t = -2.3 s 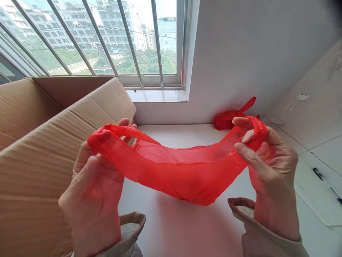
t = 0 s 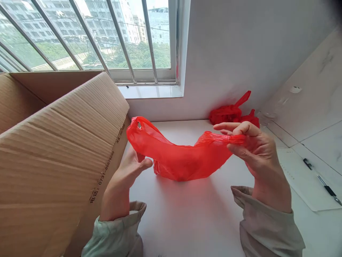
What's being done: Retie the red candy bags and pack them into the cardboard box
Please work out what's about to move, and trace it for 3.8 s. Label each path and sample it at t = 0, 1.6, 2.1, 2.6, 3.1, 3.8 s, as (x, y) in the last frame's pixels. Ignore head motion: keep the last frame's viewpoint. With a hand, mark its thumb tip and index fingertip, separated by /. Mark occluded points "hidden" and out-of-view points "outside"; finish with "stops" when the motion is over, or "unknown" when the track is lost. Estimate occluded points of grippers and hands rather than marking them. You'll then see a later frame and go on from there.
red plastic candy bag: (183, 158) (189, 181) (183, 177) (178, 184) (186, 183) (182, 166)
left hand: (157, 157)/(157, 136) (194, 159)/(181, 177) (176, 144)/(191, 145) (191, 180)/(184, 182) (175, 161)/(179, 172) (147, 157)/(136, 171)
right hand: (225, 142)/(234, 144) (192, 164)/(185, 157) (198, 153)/(209, 157) (191, 158)/(184, 149) (191, 161)/(177, 160) (217, 142)/(213, 142)

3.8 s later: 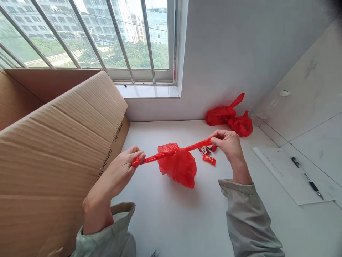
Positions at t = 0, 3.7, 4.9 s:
red plastic candy bag: (178, 164) outside outside
red plastic candy bag: (221, 115) (201, 120) (148, 165)
left hand: (144, 154)/(134, 168) (159, 198)/(163, 191) (135, 156)/(136, 159)
right hand: (211, 142)/(207, 141) (209, 116)/(207, 112) (193, 145)/(194, 150)

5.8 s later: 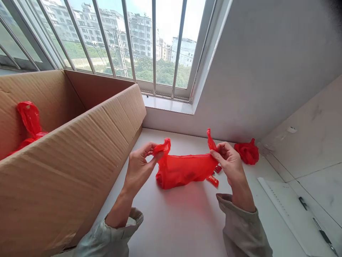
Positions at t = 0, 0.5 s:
red plastic candy bag: (184, 170) (194, 175)
left hand: (164, 153)/(165, 155) (150, 184)/(157, 193)
right hand: (209, 152)/(213, 153) (229, 157)/(232, 144)

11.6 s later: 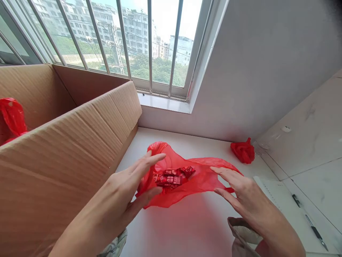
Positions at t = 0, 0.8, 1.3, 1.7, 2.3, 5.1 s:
red plastic candy bag: (179, 180) (177, 177) (182, 186) (187, 199) (179, 180) (186, 196)
left hand: (159, 184)/(167, 160) (140, 177)/(136, 179) (158, 175)/(141, 130) (190, 226)/(190, 172) (140, 149)/(135, 128) unknown
right hand: (219, 184)/(210, 170) (236, 168)/(235, 149) (255, 155)/(261, 154) (207, 192)/(207, 183) (247, 148)/(256, 143) (196, 174)/(192, 168)

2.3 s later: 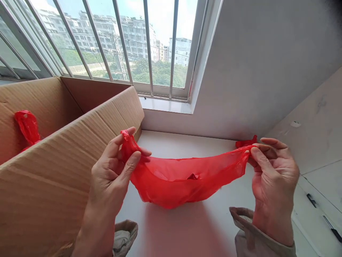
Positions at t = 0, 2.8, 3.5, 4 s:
red plastic candy bag: (182, 182) (189, 197) (181, 196) (182, 202)
right hand: (251, 147)/(260, 141) (199, 175)/(195, 169) (188, 168)/(174, 166) (191, 174)/(185, 180)

